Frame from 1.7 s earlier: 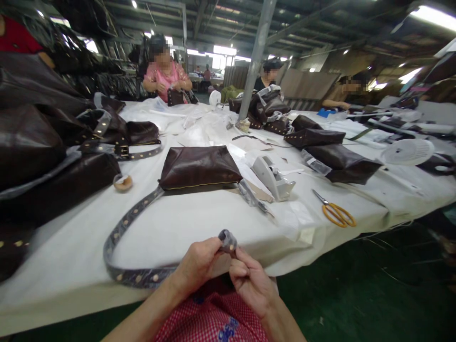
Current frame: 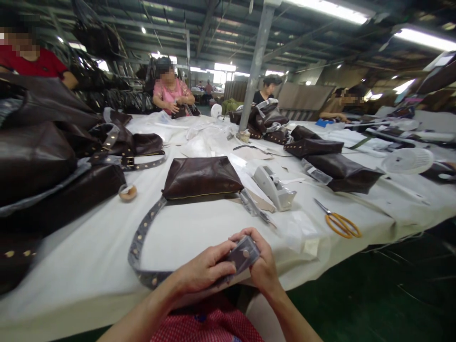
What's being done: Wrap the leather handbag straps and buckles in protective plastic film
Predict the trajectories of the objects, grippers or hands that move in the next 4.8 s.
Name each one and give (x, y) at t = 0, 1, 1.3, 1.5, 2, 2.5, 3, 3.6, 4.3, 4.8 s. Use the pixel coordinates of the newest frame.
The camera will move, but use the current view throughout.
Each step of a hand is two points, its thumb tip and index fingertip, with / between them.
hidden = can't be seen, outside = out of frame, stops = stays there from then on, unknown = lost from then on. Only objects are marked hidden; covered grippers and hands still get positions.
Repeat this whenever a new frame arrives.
left hand: (234, 267)/(236, 266) (233, 239)/(232, 240) (236, 235)/(237, 230) (232, 226)/(233, 224) (234, 220)/(234, 219) (227, 213)/(227, 218) (219, 215)/(219, 216) (212, 212)/(214, 215) (206, 215)/(210, 218) (205, 215)/(203, 219)
right hand: (238, 248)/(236, 241) (235, 222)/(235, 212) (243, 217)/(238, 207) (235, 210)/(234, 205) (235, 209)/(233, 201) (229, 207)/(220, 204) (220, 208)/(214, 200) (214, 206)/(213, 197) (209, 212)/(204, 201) (209, 216)/(198, 200)

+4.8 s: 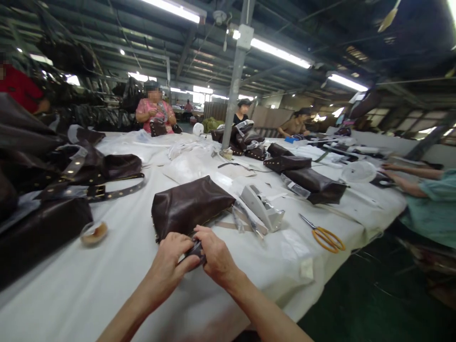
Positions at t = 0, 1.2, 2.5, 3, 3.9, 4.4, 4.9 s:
dark brown leather handbag with studded strap: (191, 206) (196, 220) (195, 234) (198, 235) (211, 216) (205, 212) (205, 210)
left hand: (199, 258)/(197, 263) (200, 261)/(195, 270) (209, 288)/(205, 288) (221, 285)/(210, 286) (234, 208)/(228, 210) (217, 245)/(238, 226) (214, 244)/(229, 230)
right hand: (202, 256)/(190, 237) (232, 226)/(239, 237) (219, 278)/(217, 277) (214, 268)/(212, 269) (226, 199)/(232, 204) (225, 202)/(230, 202) (224, 200)/(228, 206)

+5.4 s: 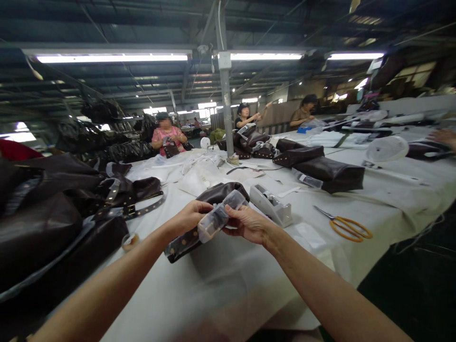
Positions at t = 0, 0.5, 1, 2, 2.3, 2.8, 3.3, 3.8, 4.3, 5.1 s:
narrow paper strip: (263, 227) (263, 227) (263, 227) (261, 224) (260, 226) (263, 247) (254, 246) (245, 243) (234, 229) (229, 230)
left hand: (217, 223)/(221, 220) (213, 222)/(221, 221) (227, 222)/(224, 223) (214, 209)/(211, 210) (215, 207)/(211, 208) (218, 205)/(213, 205) (218, 205)/(213, 205) (218, 206)/(214, 206) (220, 207)/(216, 207) (219, 208)/(217, 208)
right hand: (220, 206)/(226, 210) (218, 211)/(220, 215) (217, 213)/(219, 216) (244, 223)/(244, 222) (265, 225)/(267, 228) (256, 246)/(260, 248) (248, 236)/(248, 235) (244, 237)/(249, 244) (236, 230)/(239, 236) (230, 229)/(233, 237)

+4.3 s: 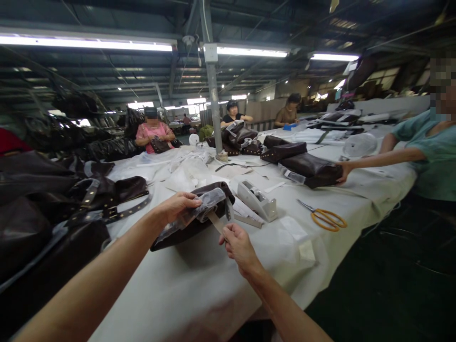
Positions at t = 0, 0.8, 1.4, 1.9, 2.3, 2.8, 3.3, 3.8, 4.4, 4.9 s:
dark brown leather handbag with studded strap: (195, 215) (194, 215) (194, 214) (190, 216) (194, 228) (198, 233) stops
narrow paper strip: (219, 228) (214, 229) (214, 231) (213, 219) (213, 255) (213, 270) (214, 268) (212, 272) (212, 271) (215, 270)
left hand: (205, 206)/(201, 206) (204, 207)/(202, 208) (204, 207)/(202, 209) (210, 225)/(213, 225) (213, 264)/(215, 264) (217, 281)/(218, 279) (218, 283)/(220, 277) (216, 278)/(214, 278) (214, 273)/(214, 273) (214, 274)/(219, 278)
right hand: (222, 229)/(225, 235) (216, 229)/(219, 236) (208, 222)/(211, 217) (222, 221)/(219, 223) (217, 255)/(216, 263) (219, 274)/(216, 283) (222, 274)/(215, 280) (226, 273)/(215, 278) (220, 269)/(214, 274) (221, 267)/(215, 272)

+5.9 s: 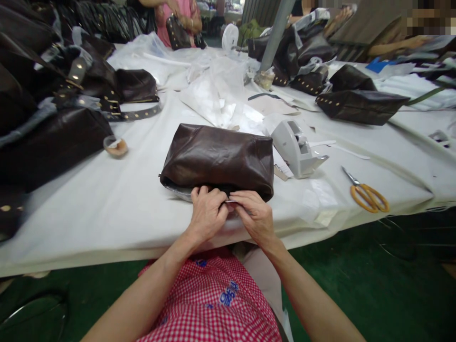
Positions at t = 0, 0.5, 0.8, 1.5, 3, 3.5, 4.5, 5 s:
dark brown leather handbag with studded strap: (219, 160) (220, 158) (220, 159) (220, 160) (216, 144) (220, 139) (226, 146) (225, 144)
narrow paper strip: (231, 202) (231, 208) (230, 211) (231, 204) (237, 173) (243, 167) (246, 181) (242, 177)
piece of clear tape: hidden hidden hidden hidden (322, 171) (252, 173) (248, 186) hidden
left hand: (224, 204)/(226, 208) (224, 206)/(228, 209) (223, 206)/(228, 208) (229, 206)/(225, 208) (234, 176)/(233, 182) (247, 174)/(238, 179) (248, 172)/(236, 185) (244, 168)/(234, 180)
right hand: (237, 203)/(227, 200) (239, 206)/(228, 211) (237, 213)/(229, 215) (237, 212)/(228, 211) (320, 165)/(322, 175) (253, 173)/(252, 185) (248, 192)/(246, 191) (243, 188)/(245, 187)

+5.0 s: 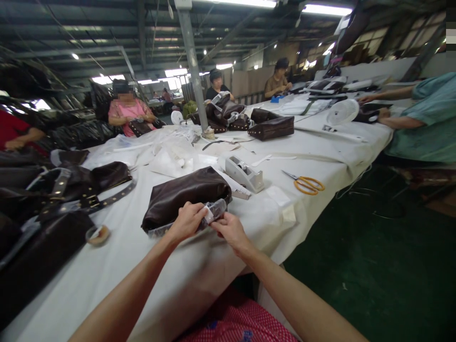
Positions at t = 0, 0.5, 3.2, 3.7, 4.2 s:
left hand: (206, 208)/(204, 220) (206, 210)/(205, 223) outside outside outside

